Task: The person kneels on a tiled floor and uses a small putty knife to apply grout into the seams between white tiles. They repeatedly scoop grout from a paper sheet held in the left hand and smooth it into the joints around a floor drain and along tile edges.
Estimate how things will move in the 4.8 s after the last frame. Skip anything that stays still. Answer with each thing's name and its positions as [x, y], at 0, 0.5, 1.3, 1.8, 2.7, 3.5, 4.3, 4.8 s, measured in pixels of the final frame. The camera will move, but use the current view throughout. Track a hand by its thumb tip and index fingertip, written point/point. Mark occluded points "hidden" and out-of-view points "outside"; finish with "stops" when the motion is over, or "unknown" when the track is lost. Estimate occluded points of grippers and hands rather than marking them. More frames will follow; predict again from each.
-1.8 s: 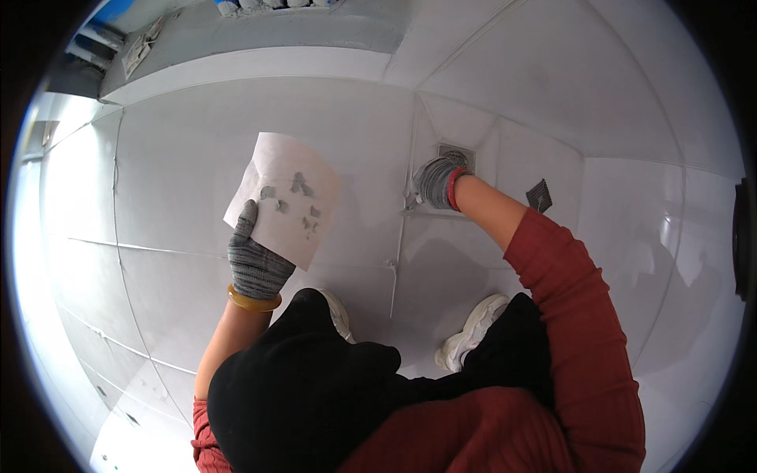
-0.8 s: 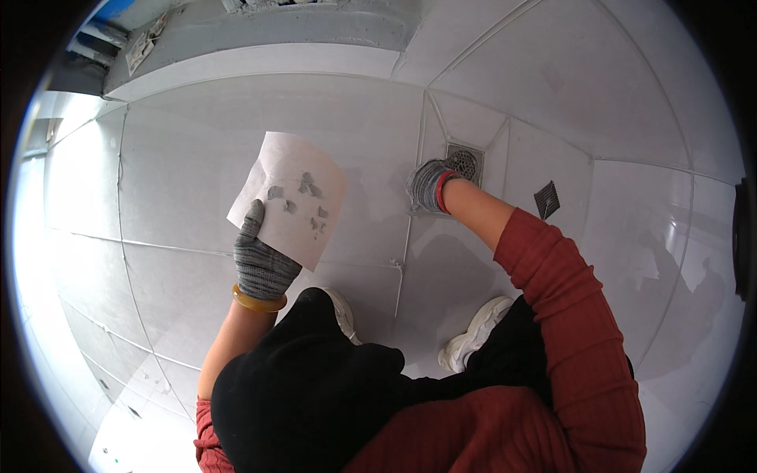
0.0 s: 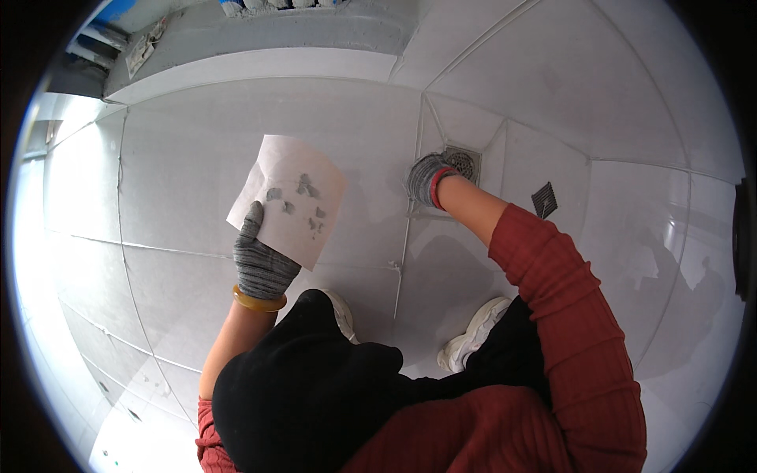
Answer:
white paper sheet with grout smears: [289, 200] [293, 200] [312, 197] [316, 183] [312, 170] stops
small narrow putty knife: hidden hidden [360, 208] [409, 203] [414, 244] [411, 241] [407, 264] [404, 287]
left hand: [254, 207]/[288, 190] [259, 205]/[294, 190] [269, 204]/[310, 186] [282, 199]/[308, 182] [282, 182]/[308, 167] [283, 192]/[305, 173] [312, 202]/[322, 177] [315, 202]/[318, 173]
right hand: [426, 188]/[424, 188] [430, 122]/[432, 123] [359, 211]/[366, 229] [410, 209]/[416, 203] [411, 237]/[409, 245] [408, 236]/[407, 243] [404, 257]/[402, 264] [401, 277]/[399, 287]

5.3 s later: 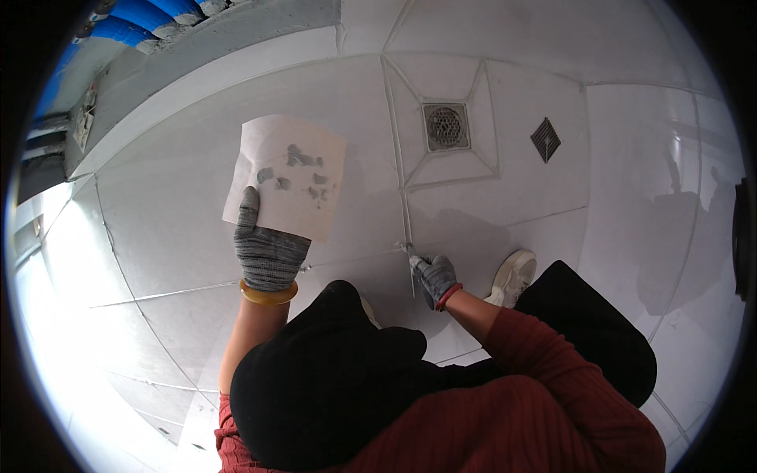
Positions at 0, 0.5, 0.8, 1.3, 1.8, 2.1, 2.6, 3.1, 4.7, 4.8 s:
white paper sheet with grout smears: [286, 176] [288, 175] [288, 174] [288, 174] [295, 176] [297, 177] [337, 181] [361, 186] [517, 206] [518, 206]
small narrow putty knife: [416, 267] [416, 272] [416, 273] [417, 280] [421, 329] [415, 367] [441, 237] [435, 210] [566, 218] [566, 218]
left hand: [258, 203]/[272, 184] [296, 210]/[299, 186] [294, 209]/[298, 187] [296, 209]/[300, 185] [300, 208]/[303, 183] [270, 202]/[288, 179] [294, 178]/[336, 172] [309, 182]/[360, 173] [540, 192]/[501, 188] [540, 192]/[501, 188]
right hand: [412, 259]/[413, 268] [412, 265]/[413, 273] [413, 263]/[414, 274] [412, 272]/[412, 285] [416, 322]/[419, 330] [407, 366]/[414, 371] [444, 247]/[448, 259] [448, 219]/[453, 221] [569, 213]/[560, 216] [569, 214]/[559, 217]

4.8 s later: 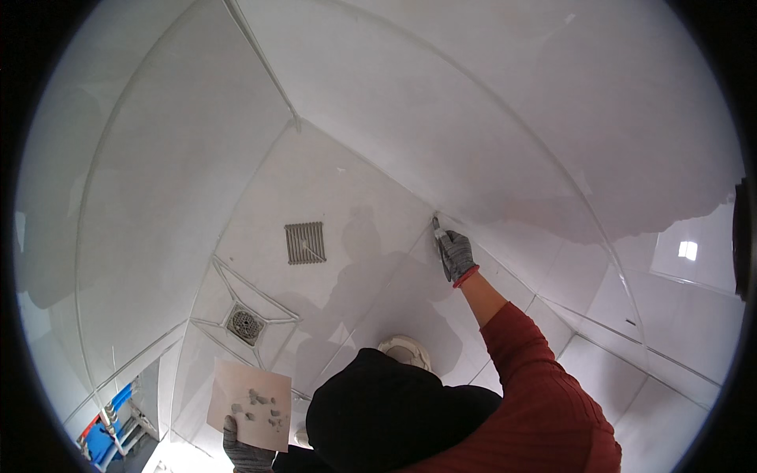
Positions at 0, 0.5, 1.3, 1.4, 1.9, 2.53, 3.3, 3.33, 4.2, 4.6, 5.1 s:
white paper sheet with grout smears: [251, 404] [255, 402] [259, 401] [258, 400] [260, 399] [263, 398] [254, 402] [252, 403] [210, 416] [213, 438] outside
small narrow putty knife: [440, 235] [440, 235] [439, 234] [439, 234] [439, 233] [438, 232] [425, 249] [424, 250] [362, 361] [349, 354] [322, 376]
right hand: [437, 229]/[433, 239] [435, 228]/[431, 237] [436, 226]/[431, 235] [436, 225]/[432, 235] [438, 223]/[432, 232] [436, 221]/[433, 230] [424, 240]/[421, 249] [422, 243]/[419, 252] [360, 351]/[360, 356] [350, 358]/[362, 347] [321, 379]/[329, 362]

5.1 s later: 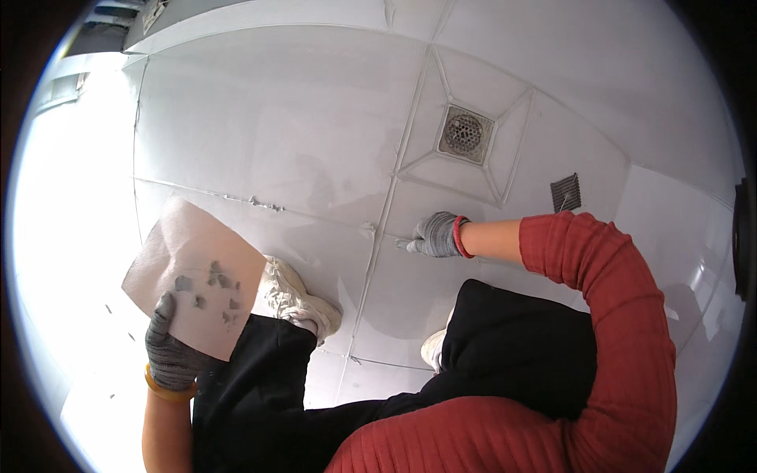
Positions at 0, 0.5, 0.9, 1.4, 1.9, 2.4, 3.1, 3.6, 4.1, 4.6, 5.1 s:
white paper sheet with grout smears: [195, 277] [208, 274] [208, 273] [213, 274] [214, 270] [215, 267] [231, 254] [248, 246] [375, 221] [471, 212] [488, 218]
small narrow putty knife: [407, 245] [405, 239] [396, 236] [394, 236] [393, 235] [398, 236] [475, 260] [544, 277] [537, 212] [508, 216] [517, 214]
left hand: [168, 296]/[202, 267] [178, 290]/[208, 269] stops
right hand: [409, 249]/[429, 246] [399, 240]/[423, 243] [396, 242]/[414, 243] [395, 243]/[409, 242] [397, 241]/[411, 242] [399, 240]/[418, 243] [473, 260]/[489, 265] [545, 286]/[552, 284] [542, 222]/[543, 235] [518, 225]/[519, 230] [527, 223]/[521, 226]

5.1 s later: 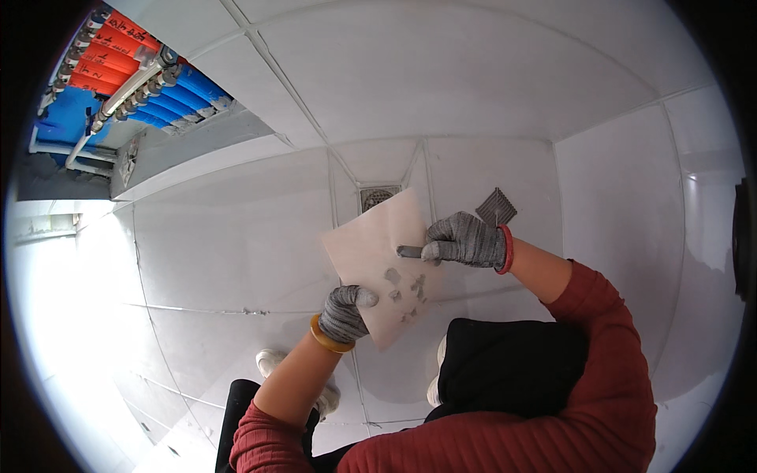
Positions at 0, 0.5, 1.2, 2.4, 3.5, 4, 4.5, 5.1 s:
white paper sheet with grout smears: [378, 265] [389, 269] [376, 261] [347, 218] [174, 232] [187, 234] [194, 234] [197, 235]
small narrow putty knife: [415, 252] [419, 254] [417, 230] [393, 247] [280, 351] [328, 332] stops
left hand: [372, 299]/[399, 259] [369, 290]/[404, 259] [349, 275]/[379, 239] [319, 212]/[342, 186] [161, 243]/[174, 230] [168, 247]/[184, 237] [175, 246]/[191, 237] [179, 247]/[193, 239]
right hand: [421, 255]/[429, 259] [427, 255]/[439, 257] [442, 237]/[440, 228] [415, 268]/[402, 250] [285, 338]/[280, 343] [345, 318]/[338, 324] stops

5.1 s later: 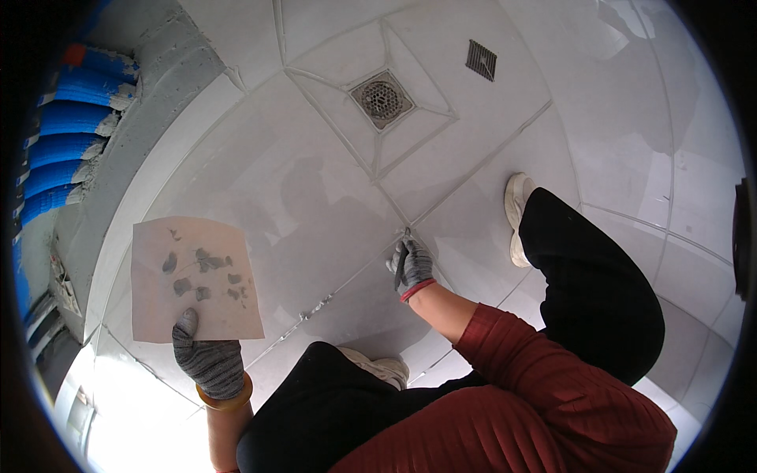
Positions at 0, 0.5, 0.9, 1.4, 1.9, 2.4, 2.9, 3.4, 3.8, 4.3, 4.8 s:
white paper sheet with grout smears: [195, 280] [193, 283] [187, 286] [174, 309] [165, 339] [160, 357] [158, 378] [167, 384] [174, 400] [166, 372] [170, 341]
small narrow putty knife: [401, 261] [403, 259] [400, 263] [374, 288] [345, 316] [321, 332] [290, 349] [258, 364] [232, 373] [196, 356] [207, 356]
left hand: [190, 315]/[194, 289] [184, 318]/[190, 290] [180, 323]/[186, 292] [173, 346]/[176, 314] [169, 374]/[167, 345] [168, 391]/[165, 362] [167, 403]/[165, 386] [178, 409]/[173, 392] [185, 422]/[177, 404] [178, 390]/[164, 367] [175, 367]/[163, 341]
right hand: [405, 235]/[403, 243] [407, 234]/[403, 238] [401, 234]/[401, 246] [370, 267]/[370, 278] [339, 291]/[339, 305] [318, 307]/[316, 318] [282, 326]/[281, 336] [248, 345]/[249, 350] [219, 359]/[221, 365] [183, 358]/[200, 356] [204, 363]/[227, 355]

